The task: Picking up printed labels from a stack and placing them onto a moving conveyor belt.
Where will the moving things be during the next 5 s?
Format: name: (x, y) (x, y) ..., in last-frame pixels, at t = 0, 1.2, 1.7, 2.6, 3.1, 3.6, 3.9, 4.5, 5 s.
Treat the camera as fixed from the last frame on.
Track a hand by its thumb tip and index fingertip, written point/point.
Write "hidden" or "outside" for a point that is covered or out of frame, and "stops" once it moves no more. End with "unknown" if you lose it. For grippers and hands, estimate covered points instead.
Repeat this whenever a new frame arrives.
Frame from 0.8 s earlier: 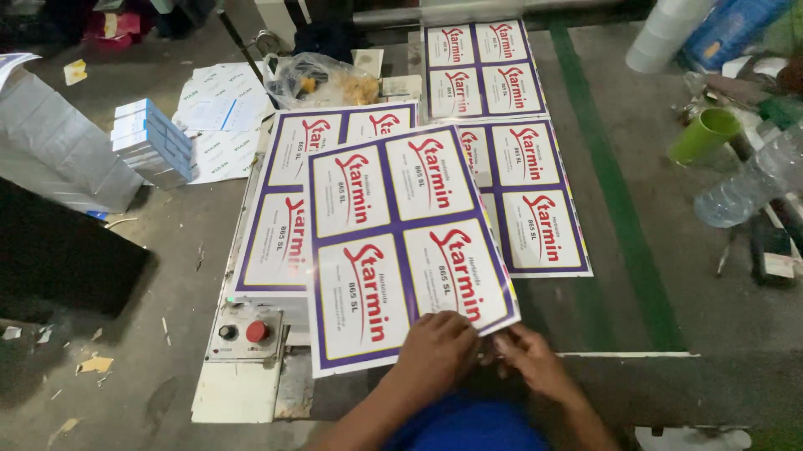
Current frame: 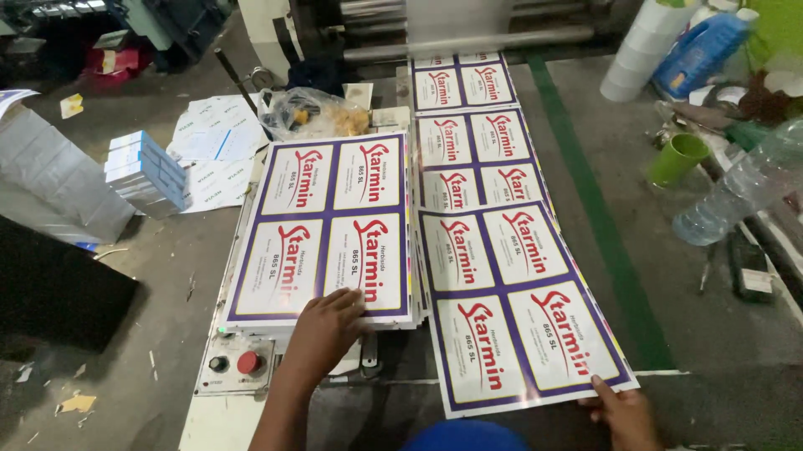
purple Starmin label sheet: (512, 296) (486, 233) (441, 100) stops
purple Starmin label sheet: (329, 219) (327, 219) (363, 253) (510, 291) (489, 266) (459, 107) stops
purple Starmin label sheet: hidden hidden (265, 223) (265, 223) (325, 223) (322, 221) (312, 203) (399, 250) (504, 277)
left hand: (363, 329)/(363, 312) (335, 303)/(333, 297) (451, 348)/(446, 342) (366, 321)/(364, 305) (344, 291)/(332, 291) (314, 272)/(302, 276) (280, 247)/(280, 252) (468, 358)/(462, 340) (362, 328)/(360, 309)
right hand: (594, 377)/(592, 376) (562, 313)/(560, 311) (481, 347)/(471, 330) (597, 390)/(594, 383) (557, 355)/(554, 350) (551, 354)/(551, 343) (538, 351)/(535, 338) (494, 339)/(485, 340) (590, 371)/(583, 367)

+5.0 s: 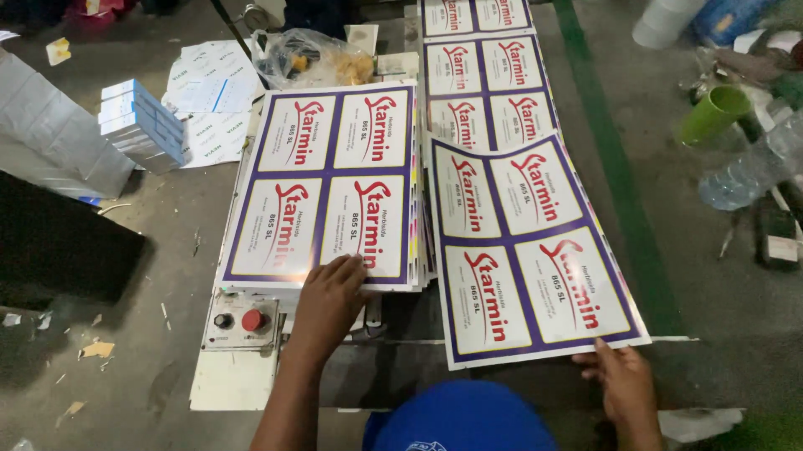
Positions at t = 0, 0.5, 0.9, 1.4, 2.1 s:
purple Starmin label sheet: (517, 244) (510, 231) (504, 190) (510, 154) (510, 154)
purple Starmin label sheet: (330, 178) (324, 182) (322, 186) (378, 206) (513, 241)
left hand: (366, 295)/(365, 275) (351, 275)/(344, 271) (306, 256)/(300, 250) (448, 316)/(449, 295) (371, 299)/(365, 269)
right hand: (598, 341)/(591, 337) (575, 320)/(571, 316) (564, 278)/(557, 275) (486, 315)/(478, 298) (591, 342)/(587, 337)

